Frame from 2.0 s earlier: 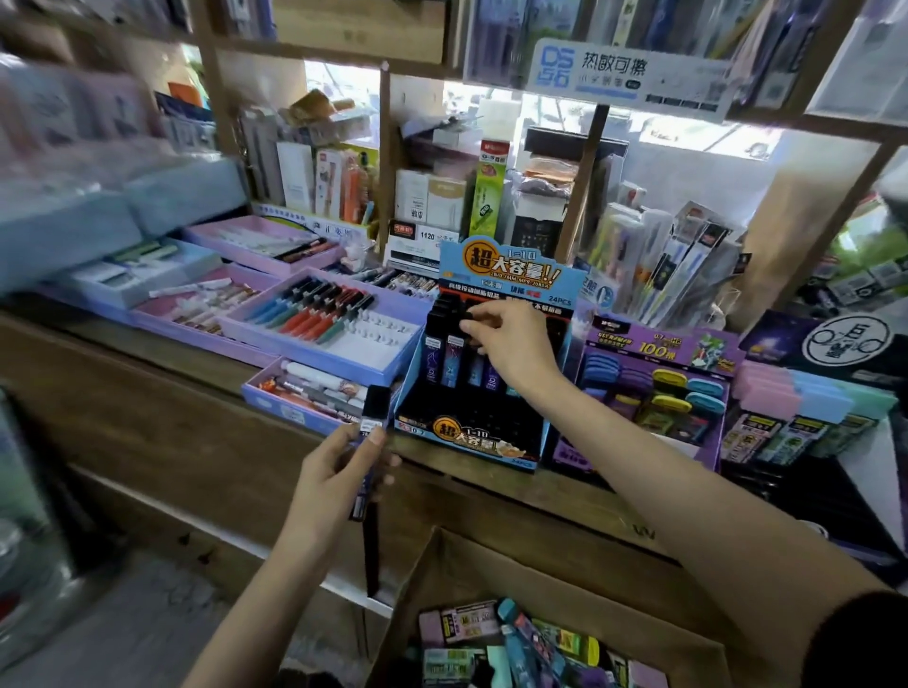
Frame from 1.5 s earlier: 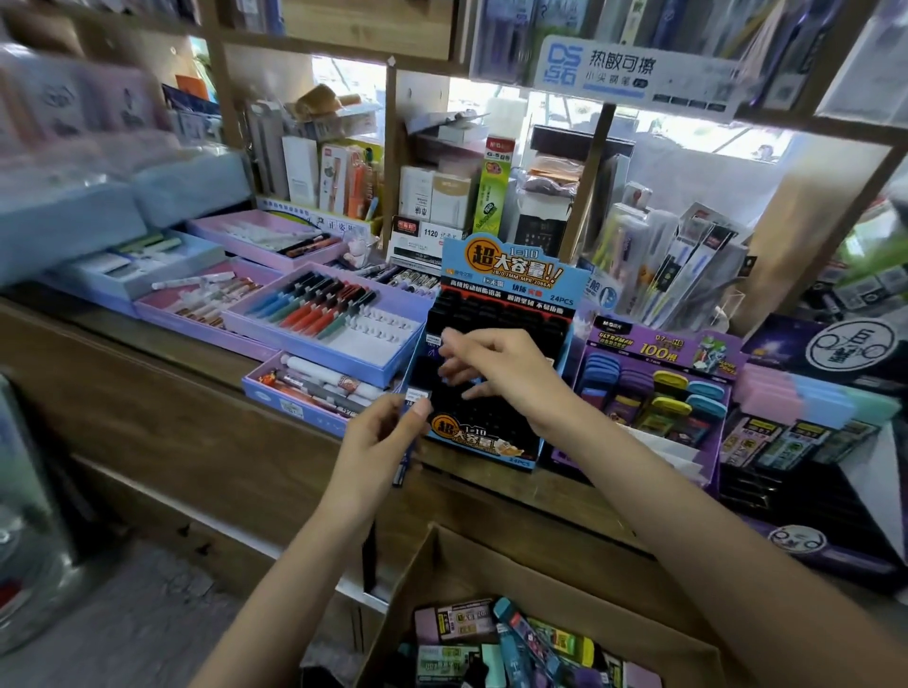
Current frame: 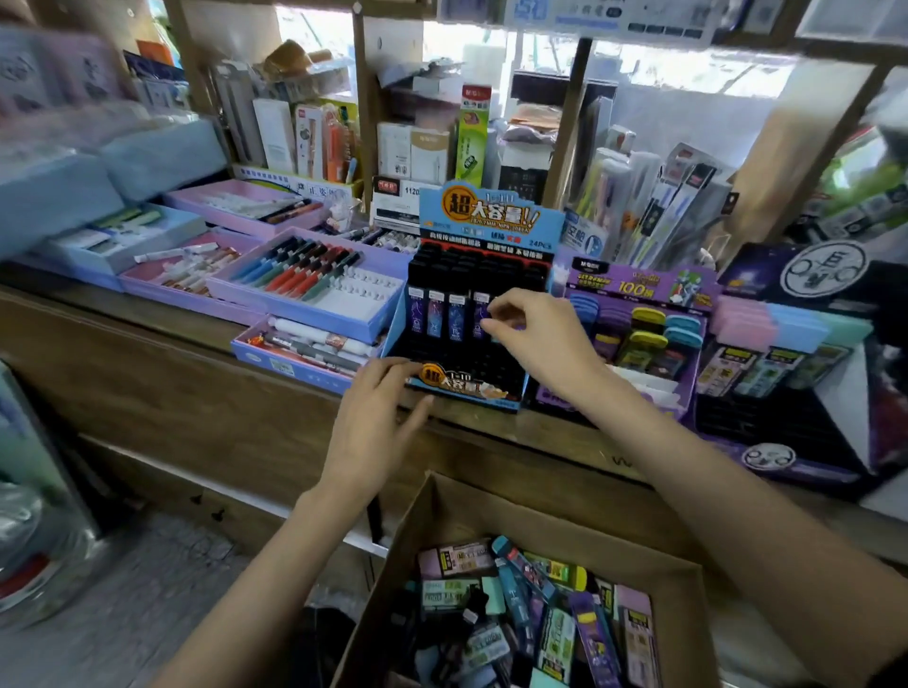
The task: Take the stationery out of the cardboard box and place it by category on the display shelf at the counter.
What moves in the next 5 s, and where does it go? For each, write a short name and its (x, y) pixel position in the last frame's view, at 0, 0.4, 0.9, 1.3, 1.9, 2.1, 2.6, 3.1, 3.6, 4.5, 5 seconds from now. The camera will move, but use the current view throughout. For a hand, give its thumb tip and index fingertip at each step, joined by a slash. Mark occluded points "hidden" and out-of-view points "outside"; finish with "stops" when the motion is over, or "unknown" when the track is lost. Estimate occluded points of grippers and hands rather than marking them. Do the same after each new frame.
wide mint-green lead case: (460, 594) (460, 594) (477, 601) (465, 601) (474, 614) (477, 609) (491, 602) (544, 537) (543, 408) (493, 400) (518, 404)
dark red lead tube with black cap: hidden hidden hidden hidden hidden hidden (480, 666) (548, 601) (541, 461) (495, 456) (520, 455)
purple cartoon lead case: (594, 641) (594, 641) (594, 641) hidden hidden hidden (592, 653) (631, 624) (738, 379) (623, 336) (631, 358)
wide pink lead case: (637, 634) (637, 634) (637, 634) (626, 623) (618, 642) stops
left hand: (428, 394)/(420, 363) (468, 571)/(464, 547) (480, 593)/(464, 553) (488, 615)/(449, 575) (477, 631)/(457, 600) (470, 620)/(459, 608) (489, 607)/(494, 611) (561, 586)/(565, 560) (555, 446)/(559, 427) (506, 441)/(514, 421) (534, 438)/(535, 423)
right hand: (484, 319)/(486, 313) (577, 576)/(567, 569) (572, 615)/(597, 595) (527, 653)/(544, 619) (540, 662)/(574, 650) (529, 663)/(563, 634) (559, 668)/(572, 668) (630, 584)/(603, 587) (739, 363)/(765, 356) (624, 324)/(634, 294) (555, 381)/(561, 392)

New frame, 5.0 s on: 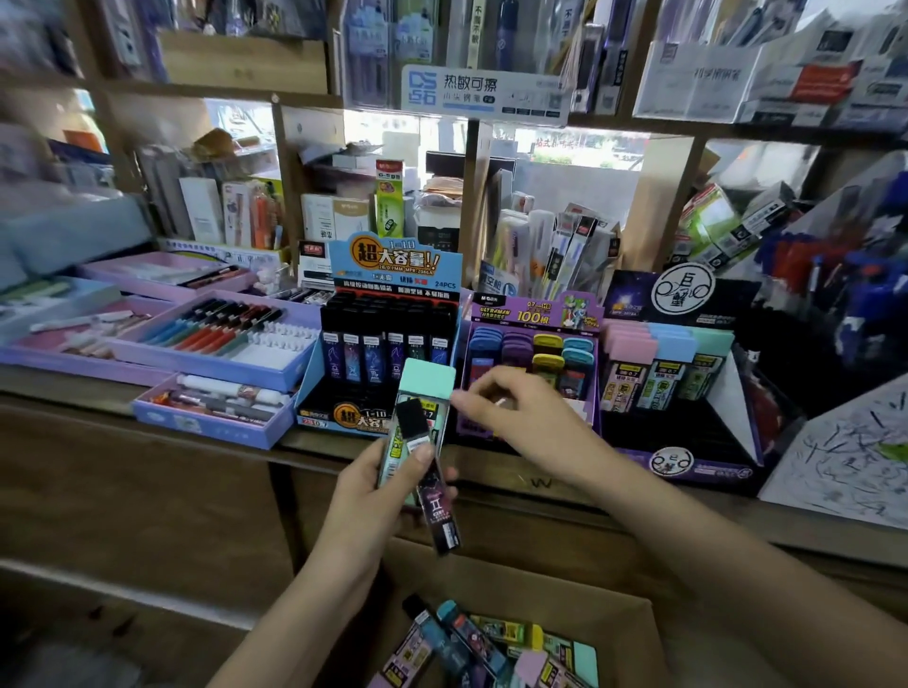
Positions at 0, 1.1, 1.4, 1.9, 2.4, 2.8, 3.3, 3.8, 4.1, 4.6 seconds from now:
wide mint-green lead case: (418, 423) (322, 405) (285, 414) (297, 415) (365, 393) (509, 394) (720, 360) (701, 378) stops
dark red lead tube with black cap: (428, 478) (409, 333) (399, 348) (393, 361) stops
left hand: (431, 451)/(439, 441) (297, 401)/(326, 405) (259, 408)/(289, 407) (268, 411)/(297, 408) (335, 390)/(365, 403) (441, 412)/(440, 405) (603, 443)/(610, 423) (646, 478)/(649, 436) (638, 471)/(647, 439) (525, 607)/(526, 591)
right hand: (448, 394)/(460, 407) (428, 285)/(428, 277) (404, 308)/(401, 302) (394, 323)/(397, 317) (359, 319)/(361, 341) (516, 343)/(516, 351) (733, 333)/(736, 325) (722, 353)/(716, 343) (719, 340)/(716, 336) (653, 489)/(643, 484)

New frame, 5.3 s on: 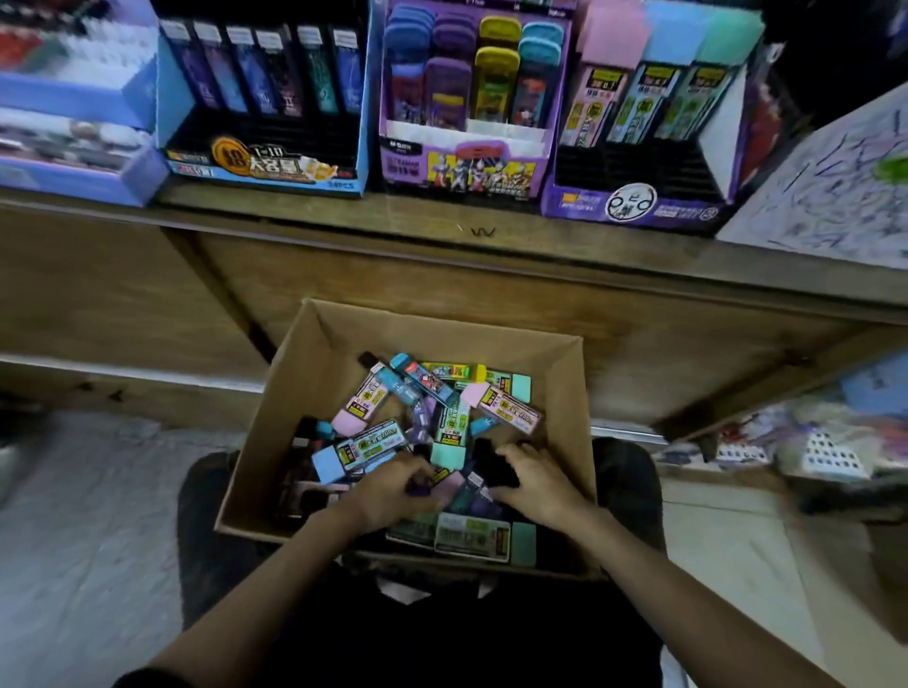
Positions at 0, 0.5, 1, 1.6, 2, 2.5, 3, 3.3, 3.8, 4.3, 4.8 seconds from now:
violet lead tube with black cap: hidden hidden hidden hidden hidden (495, 479) (451, 384) (424, 341) (367, 65) (325, 60) (316, 63)
green lead tube with black cap: hidden hidden hidden hidden hidden hidden hidden (416, 292) (263, 179) (185, 152) (197, 147)
indigo lead tube with black cap: hidden hidden hidden hidden (442, 457) (439, 443) (429, 357) (388, 307) (229, 149) (142, 119) (154, 115)
green lead tube with black cap: hidden hidden hidden hidden hidden (420, 452) (405, 397) (366, 358) (220, 217) (141, 198) (156, 190)
left hand: (448, 497)/(432, 488) (490, 499)/(465, 449) (473, 483)/(442, 453) (476, 488)/(441, 454) (471, 482)/(461, 466) (442, 434)/(445, 430) (440, 360)/(449, 349) (411, 328)/(410, 301) (255, 159)/(262, 144) (178, 132)/(185, 125) (187, 124)/(199, 123)
right hand: (488, 487)/(496, 447) (525, 489)/(523, 457) (496, 484)/(496, 446) (480, 489)/(496, 457) (479, 486)/(493, 455) (483, 463)/(494, 439) (452, 351)/(460, 338) (411, 294)/(421, 282) outside (285, 11)/(301, 1) outside

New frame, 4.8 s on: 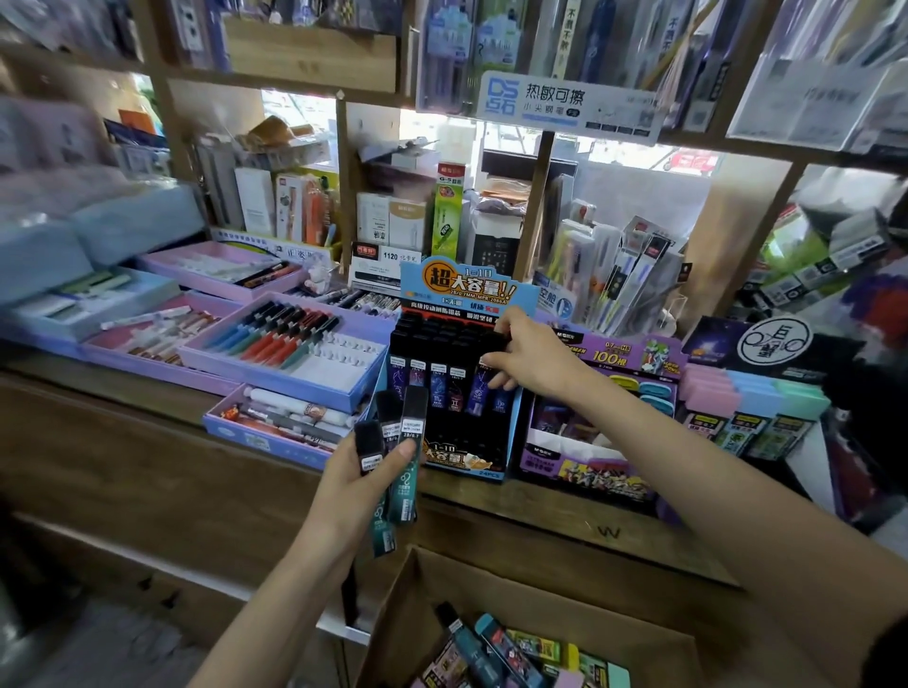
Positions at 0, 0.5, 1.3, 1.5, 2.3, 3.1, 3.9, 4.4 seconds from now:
green lead tube with black cap: (409, 454) (412, 452) (439, 443) (467, 448) (505, 387) (499, 396) stops
indigo lead tube with black cap: (390, 434) (394, 432) (420, 425) (450, 429) (418, 454) (424, 456) (398, 365) (393, 379)
green lead tube with black cap: (376, 487) (378, 485) (402, 475) (427, 479) (392, 482) (397, 485) (300, 516) (320, 478)
left hand: (413, 445)/(414, 437) (417, 444)/(416, 433) (445, 434)/(439, 412) (476, 434)/(467, 415) (425, 430)/(433, 427) (429, 429)/(438, 424) (295, 441)/(295, 465) (320, 420)/(325, 436)
right hand: (485, 354)/(491, 336) (482, 363)/(486, 344) (469, 370)/(471, 385) (478, 404)/(483, 398) (507, 362)/(513, 349) (478, 351)/(482, 359) (402, 343)/(404, 340) (399, 357)/(405, 359)

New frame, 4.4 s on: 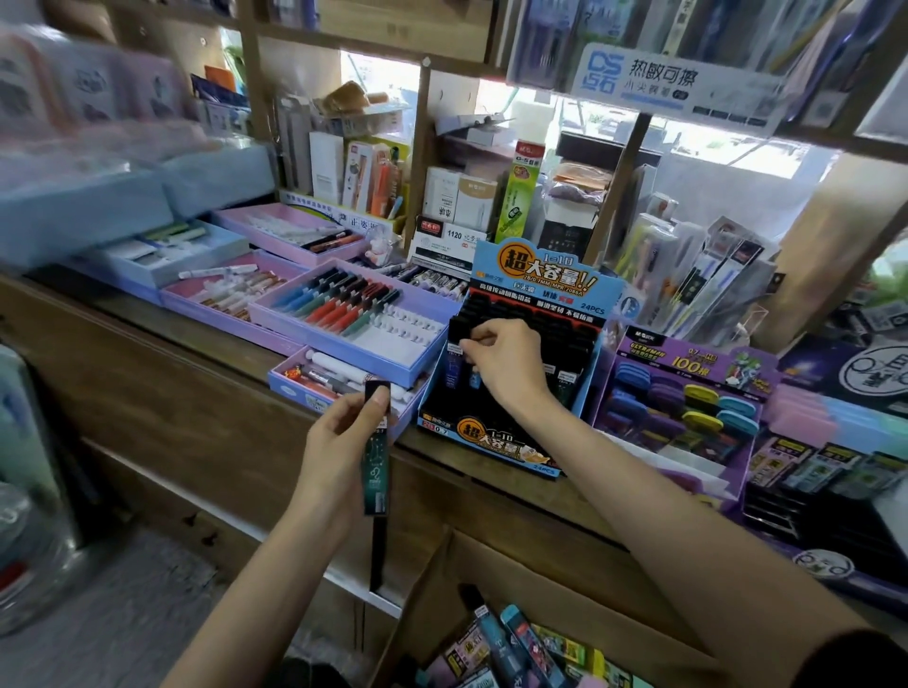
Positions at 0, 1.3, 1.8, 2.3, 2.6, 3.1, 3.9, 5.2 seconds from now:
green lead tube with black cap: (376, 448) (479, 359) (472, 366) stops
wide light-blue lead case: hidden hidden outside outside outside outside outside (549, 642)
teal cartoon lead case: (532, 644) (532, 644) (532, 644) (532, 644) (532, 644) (522, 645) (549, 656) (585, 643)
left hand: (389, 392)/(391, 408) (449, 341)/(458, 308) (431, 369)/(437, 342) (473, 646)/(477, 622) outside/(453, 653) outside/(439, 680) outside (565, 626)/(569, 615)
right hand: (464, 338)/(469, 340) (489, 343)/(489, 342) (483, 353)/(493, 369) (596, 633)/(584, 624) outside/(583, 669) (510, 672)/(537, 647) outside/(548, 670) (580, 646)/(577, 640)

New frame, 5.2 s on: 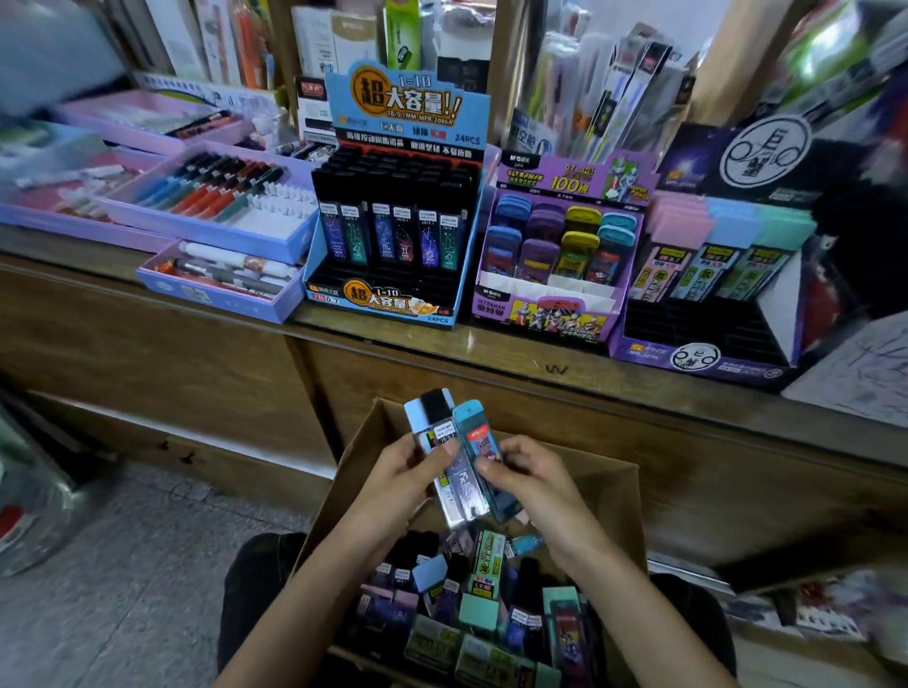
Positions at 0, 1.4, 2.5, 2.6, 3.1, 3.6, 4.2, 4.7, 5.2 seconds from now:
wide light-blue lead case: (438, 457) (502, 340) (305, 338) (290, 345) (281, 355) (348, 341) (717, 257) (751, 258) (731, 263)
teal cartoon lead case: (485, 458) (615, 250) stops
dark blue lead tube with black cap: (454, 454) (514, 343) (406, 199) (390, 209) (384, 233) stops
left hand: (456, 444)/(468, 438) (522, 327)/(525, 329) (311, 311)/(337, 325) (295, 317)/(321, 333) (292, 326)/(318, 347) (371, 320)/(388, 331) (569, 328)/(565, 292) (560, 337)/(557, 277) (554, 335)/(559, 274)
right hand: (476, 459)/(477, 457) (624, 237)/(633, 213) (409, 161)/(418, 152) (390, 173)/(397, 164) (384, 203)/(396, 192) (356, 271)/(353, 283) (723, 220)/(730, 201) (757, 237)/(763, 226) (744, 235)/(749, 211)

